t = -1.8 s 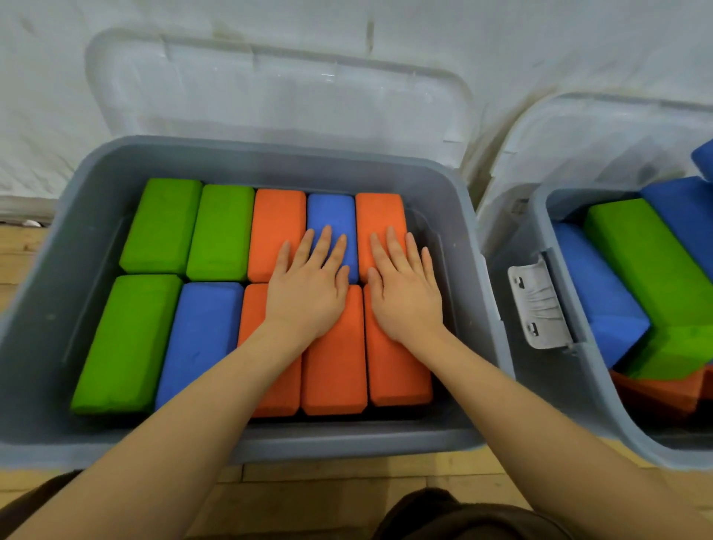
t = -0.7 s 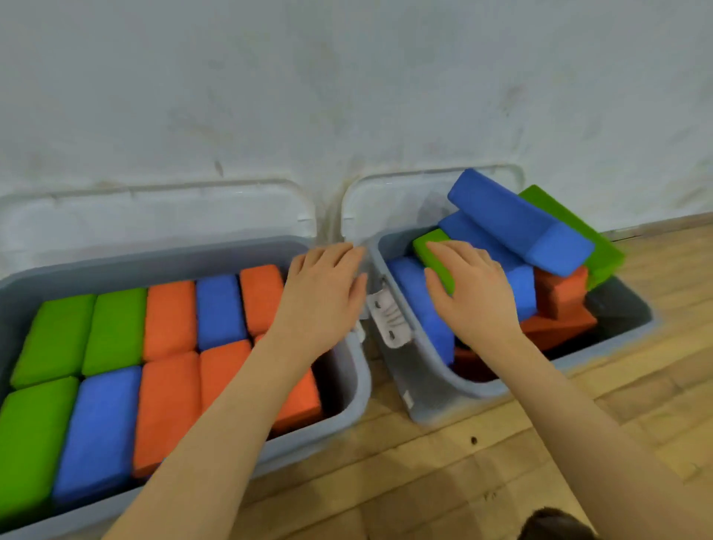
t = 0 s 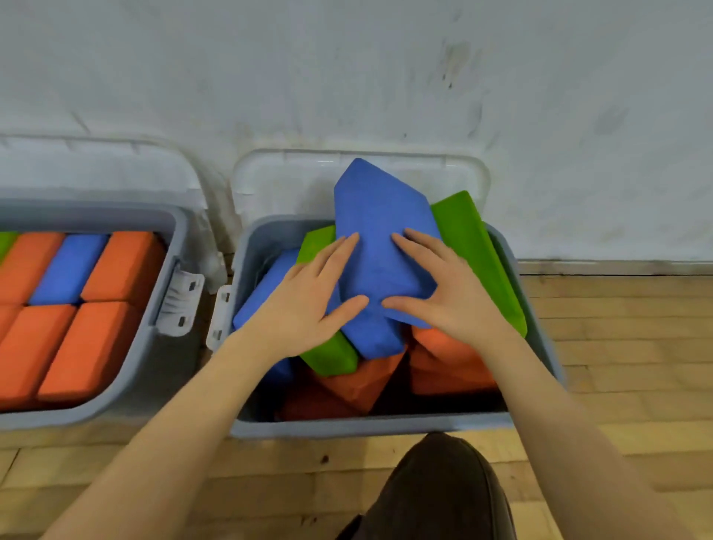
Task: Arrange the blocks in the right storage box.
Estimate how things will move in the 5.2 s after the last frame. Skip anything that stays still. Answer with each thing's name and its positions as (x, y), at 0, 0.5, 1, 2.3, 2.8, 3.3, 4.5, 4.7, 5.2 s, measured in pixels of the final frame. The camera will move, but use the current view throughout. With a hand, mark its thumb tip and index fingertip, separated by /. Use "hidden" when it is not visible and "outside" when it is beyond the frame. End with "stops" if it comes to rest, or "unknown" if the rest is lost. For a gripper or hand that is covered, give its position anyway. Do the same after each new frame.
blue foam block: (384, 234) (383, 232) (391, 224) (210, 237) (154, 235) (166, 241) (184, 279) stops
green foam block: (479, 254) (479, 254) (473, 255) (369, 223) (319, 198) (328, 194) (173, 203) (134, 212) (134, 212)
green foam block: (326, 328) (326, 328) (326, 328) (326, 328) (326, 328) (326, 328) (326, 328) (326, 328) (323, 299)
blue foam block: (373, 332) (373, 332) (373, 332) (373, 332) (373, 332) (373, 332) (373, 332) (373, 332) (367, 275)
left hand: (365, 295)/(356, 234) (373, 288)/(366, 226) (390, 280)/(388, 230) (214, 295)/(188, 248) (186, 289)/(147, 265) (198, 290)/(172, 268) (193, 263)/(185, 222) (276, 301)/(272, 261) (334, 341)/(324, 274)
right hand: (383, 298)/(393, 233) (391, 284)/(399, 243) (455, 316)/(492, 271) (329, 272)/(354, 232) (296, 241)/(315, 214) (302, 238)/(324, 210) (272, 271)/(290, 247) (330, 311)/(345, 281) (373, 344)/(368, 279)

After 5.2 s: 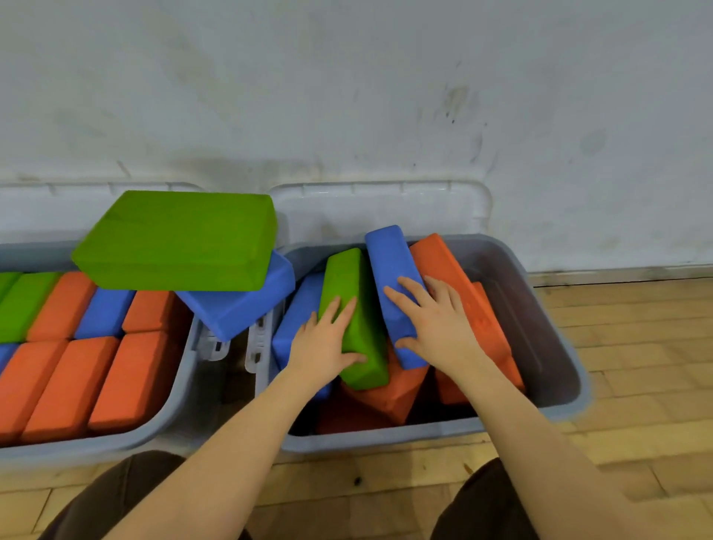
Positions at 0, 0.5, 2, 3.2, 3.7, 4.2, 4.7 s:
green foam block: (354, 315) (350, 287) (152, 201) (174, 241) stops
blue foam block: (396, 289) (411, 271) (139, 60) (59, 95) (128, 175) stops
blue foam block: (299, 323) (299, 323) (299, 323) (299, 323) (299, 323) (299, 323) (326, 325)
orange foam block: (392, 390) (392, 390) (392, 390) (392, 390) (392, 390) (392, 390) (383, 352)
left hand: (367, 355)/(353, 293) (367, 328)/(360, 270) (164, 250)/(133, 208) (99, 195)/(73, 142) (210, 233)/(205, 192) (317, 365)/(304, 317) (341, 359)/(337, 313)
right hand: (403, 356)/(395, 294) (405, 332)/(413, 276) (242, 184)/(242, 105) (161, 165)/(176, 111) (275, 210)/(282, 178) (359, 358)/(367, 330) (371, 394)/(368, 346)

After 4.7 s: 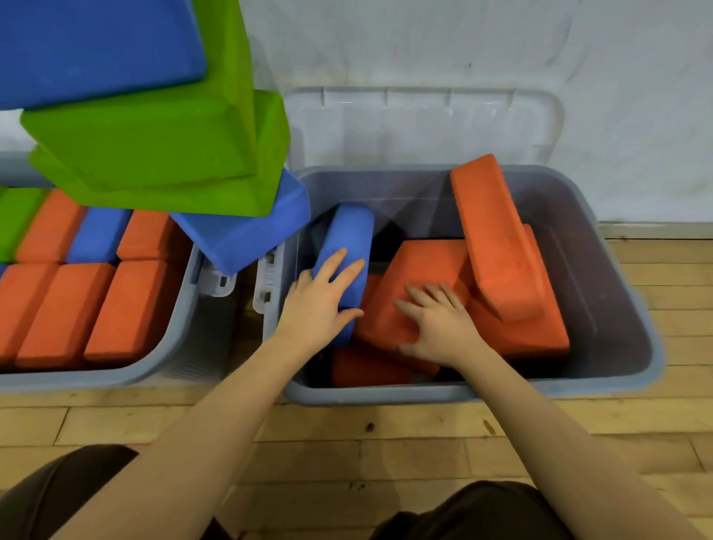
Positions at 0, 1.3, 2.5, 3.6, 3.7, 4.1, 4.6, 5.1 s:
blue foam block: (345, 265) outside outside hidden hidden hidden hidden hidden
orange foam block: (497, 237) (497, 237) (497, 237) (500, 224) (500, 222) (505, 232) (553, 227) (595, 223)
orange foam block: (412, 301) (374, 303) (374, 303) (424, 295) (428, 288) (426, 277) (481, 233) (515, 231)
right hand: (392, 345)/(392, 292) outside (431, 87)/(425, 60) (484, 288)/(487, 246) (491, 284)/(487, 247) (504, 272)/(498, 236) (553, 271)/(571, 243) (589, 287)/(595, 248)

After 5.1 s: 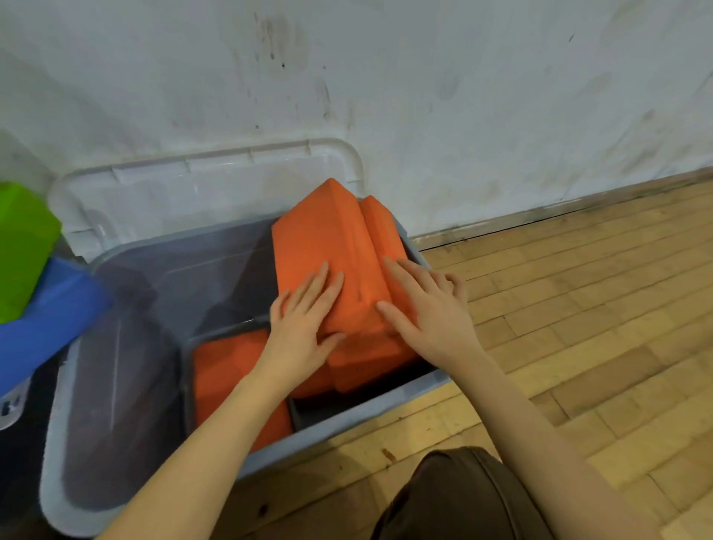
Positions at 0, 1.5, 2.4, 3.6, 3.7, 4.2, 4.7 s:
orange foam block: (384, 239) (362, 300) stops
orange foam block: (329, 262) (375, 211) (375, 217) stops
orange foam block: (232, 384) (232, 384) (240, 403) (214, 353) (200, 325) (180, 325) (162, 329)
left hand: (349, 336)/(343, 272) (367, 273)/(359, 248) (224, 355)/(208, 328) (200, 367)/(197, 318) (199, 356)/(189, 318) (197, 351)/(166, 296) (173, 365)/(139, 320)
right hand: (381, 298)/(385, 261) (392, 254)/(392, 228) (244, 341)/(240, 315) (226, 327)/(223, 309) (220, 313)/(214, 290) (204, 347)/(185, 294) (183, 355)/(164, 302)

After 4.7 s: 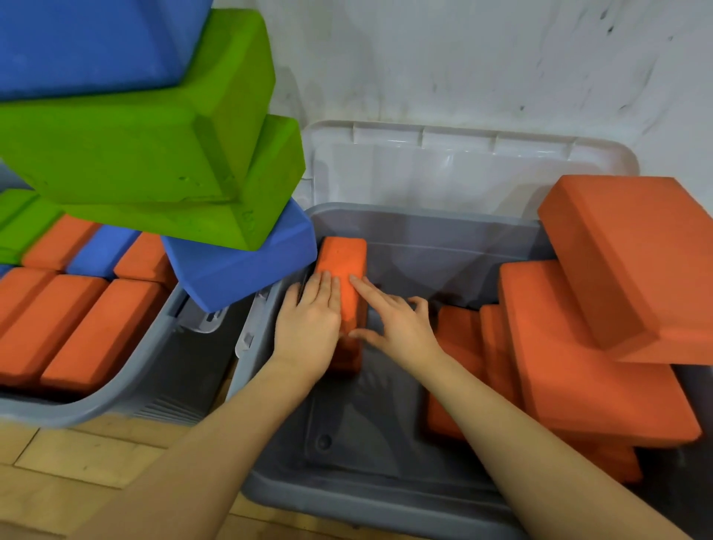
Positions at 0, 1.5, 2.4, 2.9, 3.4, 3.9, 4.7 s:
orange foam block: (590, 367) (590, 367) (591, 340) (592, 335) (603, 331) (604, 330) (518, 285)
orange foam block: (635, 267) (614, 237) (545, 244) (463, 314) (473, 303) (469, 304) (413, 295)
left hand: (338, 338)/(326, 280) (610, 329)/(658, 246) (568, 302)/(528, 217) (484, 338)/(448, 300) (496, 326)/(465, 299) (491, 333)/(463, 292) (429, 307)/(402, 270)
right hand: (350, 332)/(353, 273) (683, 293)/(692, 254) (557, 414)/(568, 332) (558, 381)/(553, 335) (569, 352)/(564, 306) (549, 379)/(551, 324) (508, 287)/(538, 197)

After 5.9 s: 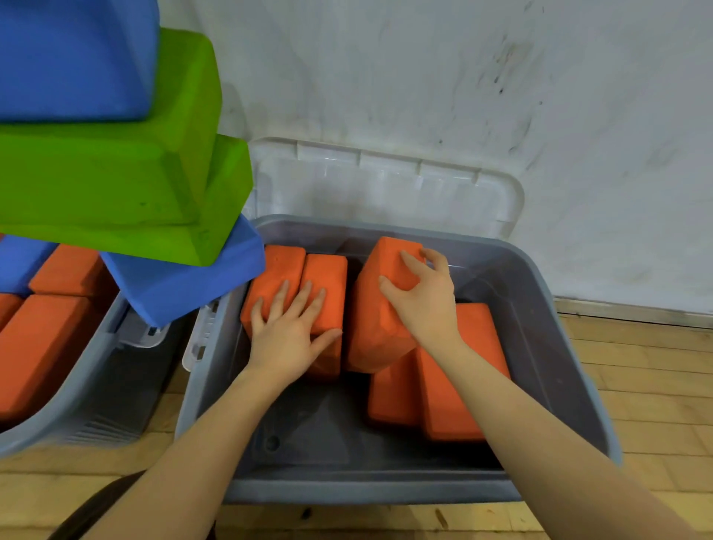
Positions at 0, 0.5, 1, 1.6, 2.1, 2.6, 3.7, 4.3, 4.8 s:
orange foam block: (384, 303) (391, 317) (415, 370) (267, 379) (266, 388) (278, 379) (284, 399) (267, 389) (267, 389)
orange foam block: (323, 303) (334, 306) (342, 295) stops
left hand: (339, 330)/(323, 286) (336, 329)/(332, 291) (376, 299)/(380, 251) (240, 304)/(272, 253) (236, 342)/(254, 301) (256, 330)/(254, 312) (308, 356)/(293, 316) (374, 358)/(364, 316) (440, 439)/(436, 360)
right hand: (383, 278)/(404, 249) (378, 290)/(398, 252) (400, 323)/(423, 264) (228, 352)/(284, 277) (251, 374)/(275, 322) (294, 351)/(292, 315) (315, 310)/(308, 284) (410, 339)/(406, 312) (476, 440)/(459, 361)

